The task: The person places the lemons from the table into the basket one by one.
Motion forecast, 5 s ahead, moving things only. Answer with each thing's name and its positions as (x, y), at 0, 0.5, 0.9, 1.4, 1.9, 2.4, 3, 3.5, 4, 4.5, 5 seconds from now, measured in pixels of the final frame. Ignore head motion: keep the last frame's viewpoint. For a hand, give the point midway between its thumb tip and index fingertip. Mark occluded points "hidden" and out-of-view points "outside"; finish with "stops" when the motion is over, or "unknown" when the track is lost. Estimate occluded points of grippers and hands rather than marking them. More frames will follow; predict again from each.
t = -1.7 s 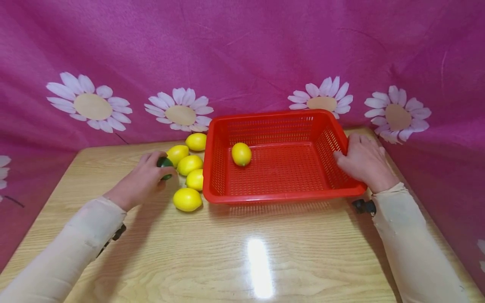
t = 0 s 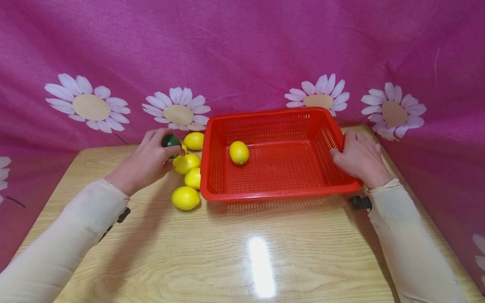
dark green lemon: (171, 146) (176, 141) (181, 137) (193, 132) (200, 132) (209, 134) (219, 137) (226, 140) (229, 145) (232, 149) (237, 151)
left hand: (184, 161) (189, 155) (194, 151) (206, 148) (213, 149) (221, 150) (230, 152) (236, 154) (239, 159) (242, 162) (246, 165)

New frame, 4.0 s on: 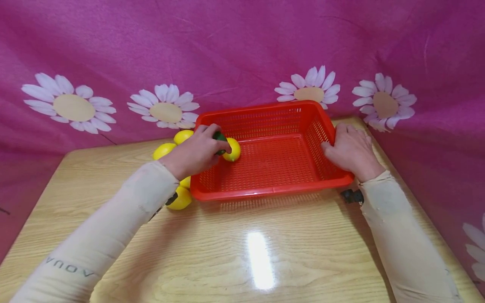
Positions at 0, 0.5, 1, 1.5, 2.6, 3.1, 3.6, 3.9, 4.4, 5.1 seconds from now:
dark green lemon: (219, 142) (222, 147) (228, 148) (230, 152) (242, 155) (241, 157) hidden hidden hidden hidden
left hand: (230, 156) (233, 159) (237, 162) (239, 160) (243, 162) (246, 166) (243, 166) stops

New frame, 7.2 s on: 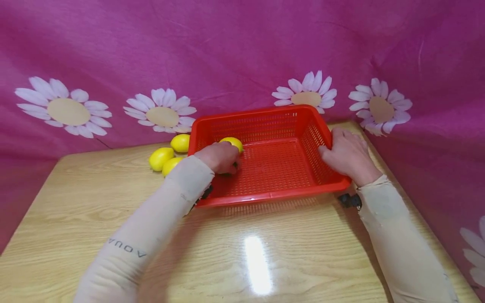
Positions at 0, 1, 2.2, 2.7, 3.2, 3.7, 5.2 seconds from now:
left hand: (239, 172) (237, 157) (209, 147) (200, 152) (190, 163) (182, 178) (190, 201)

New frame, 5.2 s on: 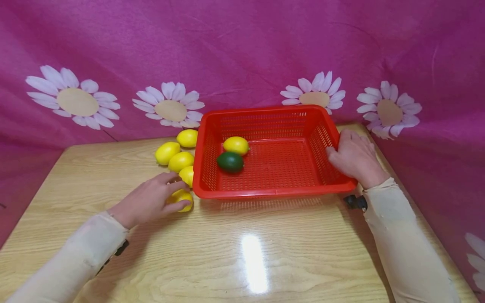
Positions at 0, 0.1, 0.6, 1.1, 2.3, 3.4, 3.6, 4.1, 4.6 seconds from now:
left hand: (196, 197) (196, 197) (194, 201) (194, 206) (197, 199) (190, 209) (189, 215) (194, 216) (197, 214)

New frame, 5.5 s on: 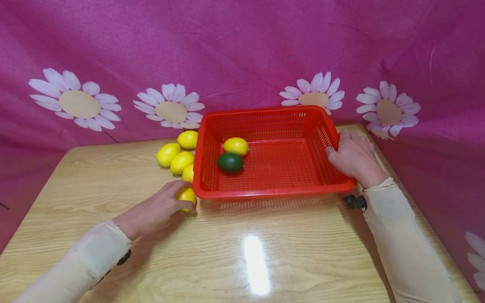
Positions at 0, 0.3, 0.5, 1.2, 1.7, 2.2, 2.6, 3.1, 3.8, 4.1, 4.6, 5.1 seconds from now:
yellow lemon: (185, 199) (184, 200) (183, 198) (176, 192) (172, 184) (171, 175) (177, 172) (189, 169) (203, 166) (207, 164) (214, 164) (221, 163)
left hand: (196, 213) (195, 214) (193, 214) (185, 207) (182, 198) (182, 192) (187, 188) (198, 186) (212, 185) (217, 184) (223, 184) (227, 181)

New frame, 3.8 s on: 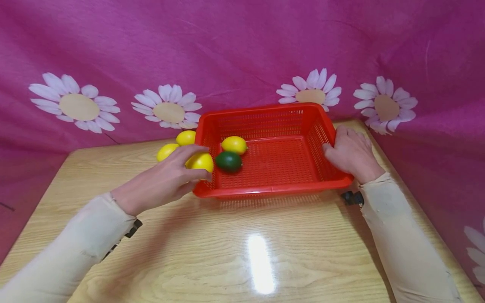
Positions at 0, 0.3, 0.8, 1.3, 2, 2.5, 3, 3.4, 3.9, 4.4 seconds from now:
yellow lemon: (200, 165) (205, 164) (211, 163) (219, 162) (221, 169) (223, 173) (224, 174) (224, 176) stops
left hand: (209, 184) (215, 182) (220, 182) (225, 179) (227, 185) (229, 188) (228, 190) (229, 191) stops

